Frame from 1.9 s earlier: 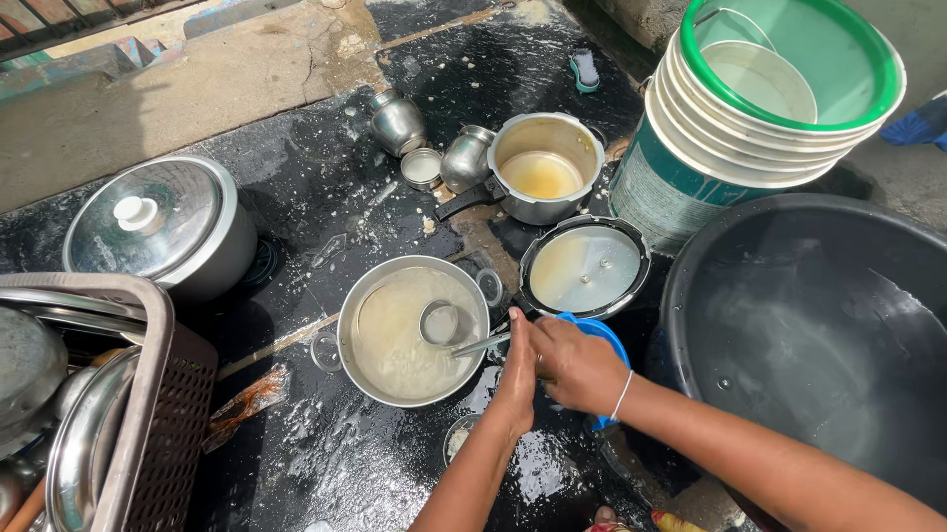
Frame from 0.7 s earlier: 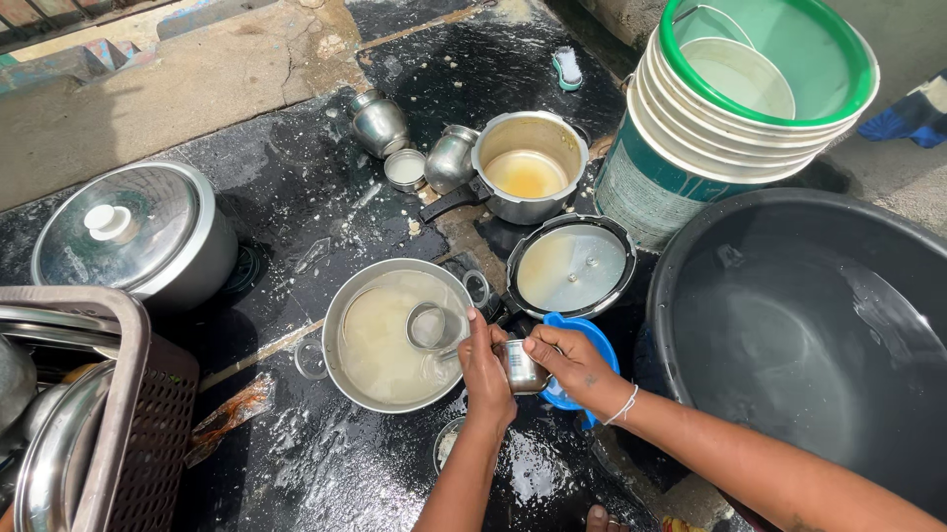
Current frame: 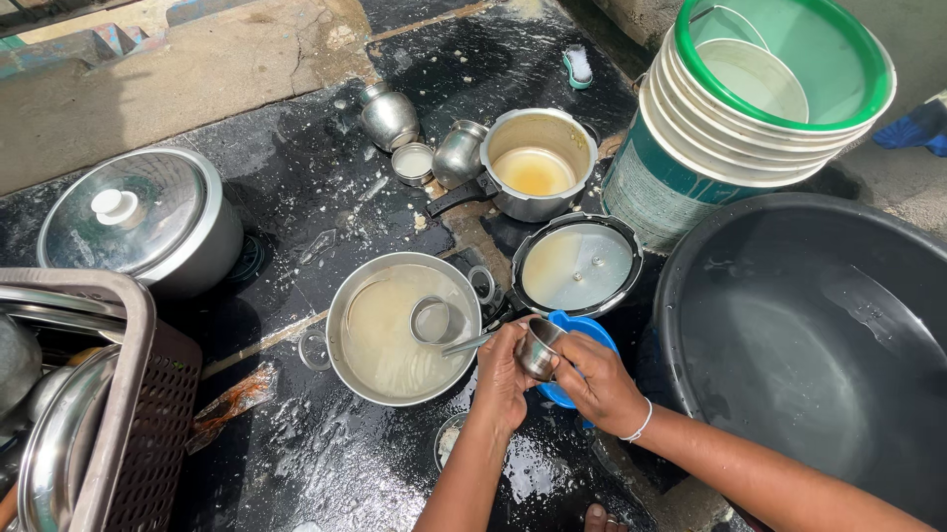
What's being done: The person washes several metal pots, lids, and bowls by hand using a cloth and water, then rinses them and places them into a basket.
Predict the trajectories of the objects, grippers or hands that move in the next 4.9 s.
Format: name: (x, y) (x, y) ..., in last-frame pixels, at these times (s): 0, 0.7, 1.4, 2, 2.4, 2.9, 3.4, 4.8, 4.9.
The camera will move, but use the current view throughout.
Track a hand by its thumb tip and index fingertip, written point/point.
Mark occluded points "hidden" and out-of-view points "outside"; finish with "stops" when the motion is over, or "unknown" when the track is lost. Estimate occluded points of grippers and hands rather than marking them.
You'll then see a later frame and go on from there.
small steel cup with handle: (540, 349) (550, 344) (533, 329) (573, 323) (571, 324) (587, 289) (683, 332) (682, 350) (679, 350)
left hand: (527, 327)/(538, 316) (548, 336)/(553, 310) (519, 288)/(527, 295) (567, 280)/(580, 294) (581, 292)/(562, 290) (604, 287)/(588, 264) (713, 365)/(693, 298) (696, 377)/(702, 321) (696, 376)/(700, 321)
right hand: (556, 359)/(554, 359) (563, 350)/(562, 350) (604, 365)/(595, 336) (705, 262)/(650, 292) (747, 282)/(726, 292) (611, 297)/(598, 279) (700, 344)/(704, 343) (683, 381)/(693, 355) (701, 387)/(699, 361)

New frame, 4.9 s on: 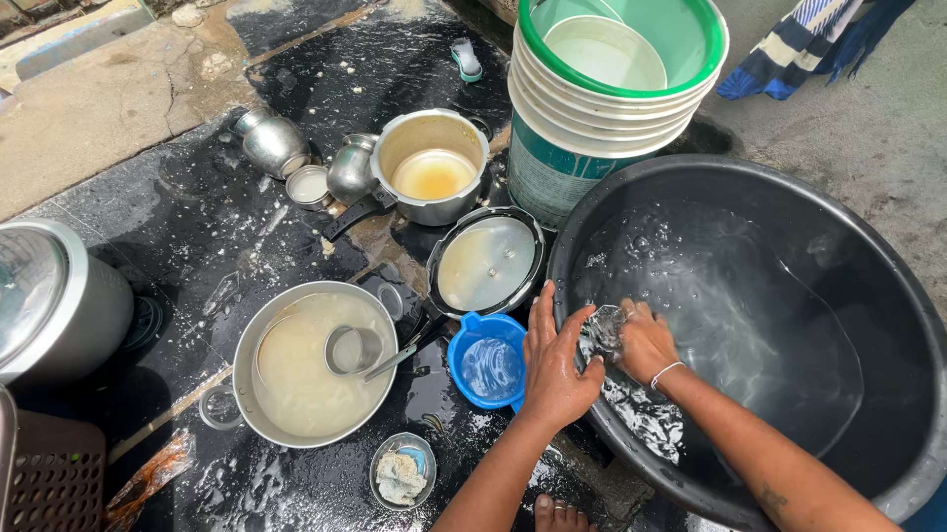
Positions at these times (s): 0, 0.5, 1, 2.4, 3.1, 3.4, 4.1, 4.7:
small steel cup with handle: (605, 328) (642, 283) (628, 277) outside stops
steel tumbler: (352, 350) (352, 350) (352, 350) (352, 350) (352, 350) (357, 351) (266, 366) (266, 407)
whitish scrubbing cloth: (398, 476) (398, 476) (398, 476) (398, 476) (400, 483) (411, 472) (422, 467) (425, 463)
left hand: (598, 364)/(592, 309) (598, 365)/(590, 307) (588, 359)/(569, 287) outside (267, 437)/(257, 410) (380, 381)/(374, 361) (205, 382)/(231, 370) (231, 418)/(247, 415)
right hand: (622, 365)/(617, 339) (678, 262)/(633, 279) (679, 249)/(596, 270) (338, 485)/(330, 450) (405, 489)/(389, 479) (409, 487)/(396, 482) (407, 511)/(402, 488) (400, 461)/(402, 446)

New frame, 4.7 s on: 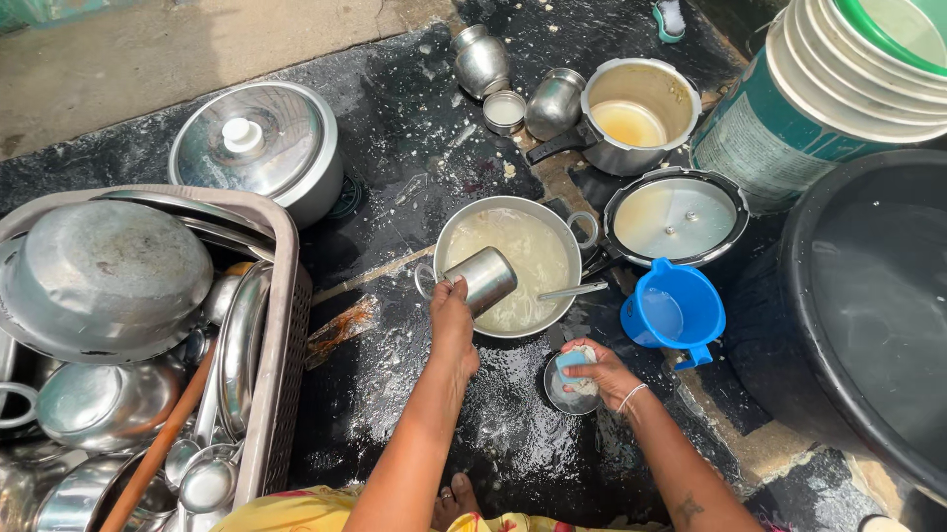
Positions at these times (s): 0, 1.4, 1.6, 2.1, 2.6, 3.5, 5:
steel tumbler: (482, 281) (479, 290) (514, 304) (500, 307) (499, 303) (483, 304) (488, 301)
whitish scrubbing cloth: (579, 375) (488, 278) (528, 303) (500, 325) (508, 286) hidden (503, 283)
blue soap bar: (573, 364) hidden (552, 378) stops
left hand: (462, 280)/(470, 282) (437, 264)/(488, 265) (479, 270)/(509, 300) (442, 269)/(494, 273) (477, 270)/(509, 290) (443, 264)/(490, 275) (504, 294)/(506, 319)
right hand: (565, 365)/(565, 354) (461, 327)/(460, 279) (496, 261)/(497, 272) (483, 347)/(476, 309) (500, 290)/(503, 290) (480, 326)/(477, 286) (490, 292)/(491, 294)

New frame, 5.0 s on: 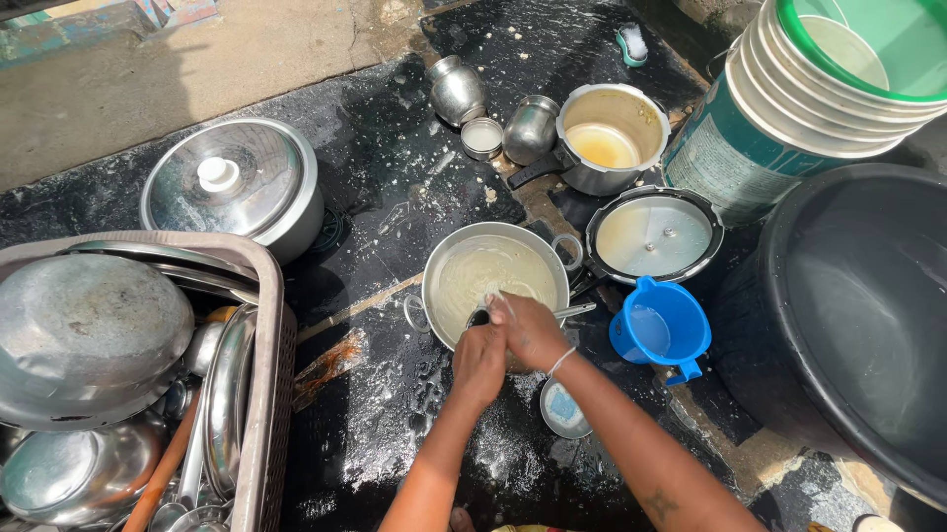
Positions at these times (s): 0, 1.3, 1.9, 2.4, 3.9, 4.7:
steel tumbler: (488, 325) (515, 320) (484, 317) (485, 318) (492, 323) (503, 333)
whitish scrubbing cloth: (500, 304) (522, 289) (510, 317) (511, 320) (485, 302) (535, 303)
left hand: (506, 318)/(507, 342) (483, 303)/(508, 298) (453, 302)/(481, 296) (451, 299)/(483, 296) (480, 297)/(510, 313) (499, 307)/(526, 302)
right hand: (490, 316)/(490, 318) (517, 271)/(494, 278) (503, 322)/(503, 287) (504, 329)/(503, 290) (494, 332)/(495, 296) (531, 304)/(531, 286)

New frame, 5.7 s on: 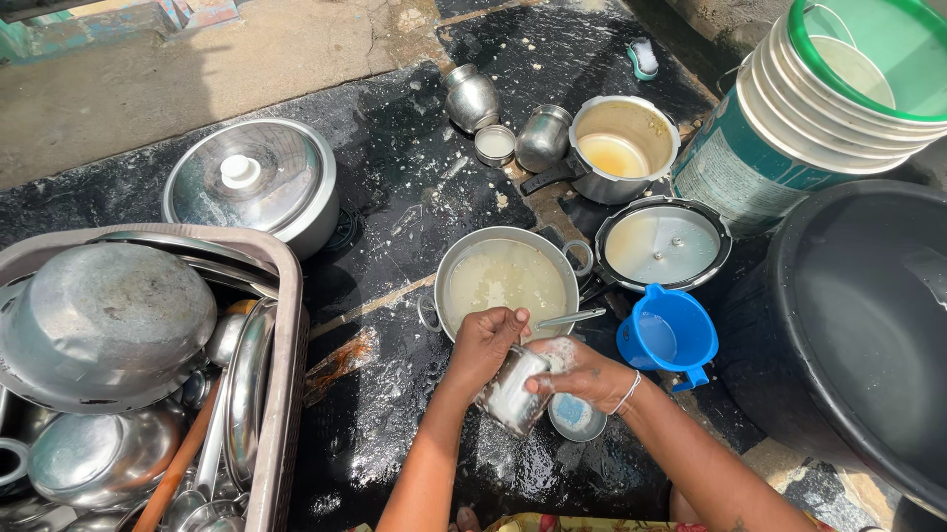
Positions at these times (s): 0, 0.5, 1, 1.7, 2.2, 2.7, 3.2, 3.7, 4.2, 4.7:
steel tumbler: (516, 390) (525, 332) (533, 336) (528, 342) (535, 335) (509, 333) (512, 335) (516, 331) (517, 341) (518, 342)
whitish scrubbing cloth: (553, 355) (511, 367) (519, 365) (527, 369) (532, 372) (538, 341) (527, 333) (532, 326) hidden hidden
left hand: (524, 313)/(524, 344) (504, 301)/(507, 287) (516, 303)/(531, 298) (523, 313)/(531, 321) (522, 310)/(527, 311) (493, 296)/(510, 301) (486, 295)/(507, 303) (488, 294)/(509, 303) (497, 303)/(510, 300) (504, 308)/(507, 311)
right hand: (530, 395)/(512, 380) (503, 348)/(502, 333) (515, 347)/(513, 340) (511, 373)/(499, 358) (501, 363)/(500, 352) (523, 376)/(506, 351) (512, 373)/(505, 324) (513, 368)/(508, 337) (502, 368)/(503, 345) (507, 368)/(498, 350)

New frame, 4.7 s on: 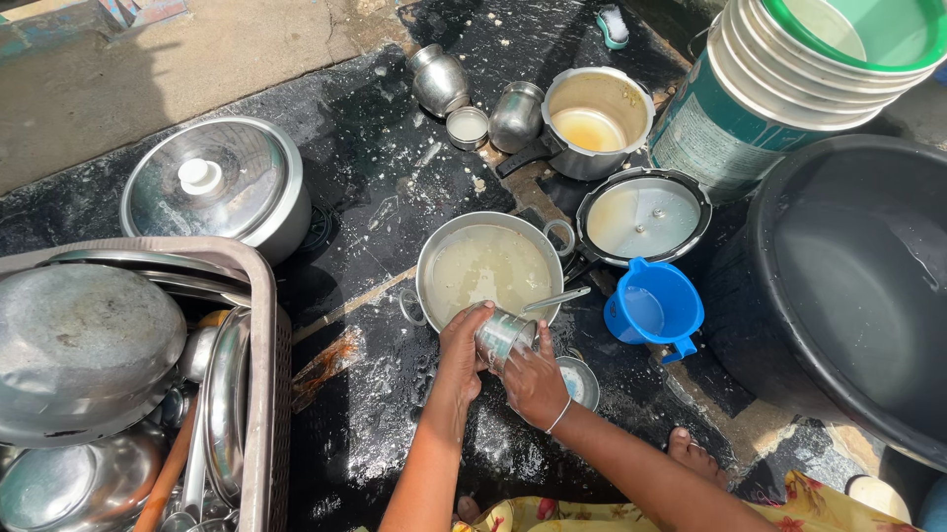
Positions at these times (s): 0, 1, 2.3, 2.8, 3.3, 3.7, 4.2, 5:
steel tumbler: (505, 337) (495, 330) (518, 333) (571, 356) (542, 315) (552, 286) (551, 272) (564, 275)
whitish scrubbing cloth: hidden (510, 352) hidden (614, 312) (578, 375) stops
left hand: (487, 304)/(492, 306) (470, 296)/(485, 303) (497, 298)/(510, 309) (586, 356)/(566, 320) (556, 302)/(526, 285) (560, 267)/(532, 263) (539, 250)/(548, 255) (573, 269)/(569, 281)
right hand: (495, 364)/(484, 347) (505, 379)/(486, 341) (501, 369)/(496, 351) (585, 298)/(579, 308) (614, 300)/(604, 301) (648, 268)/(633, 271) (568, 236)/(579, 240) (567, 287)/(579, 251)

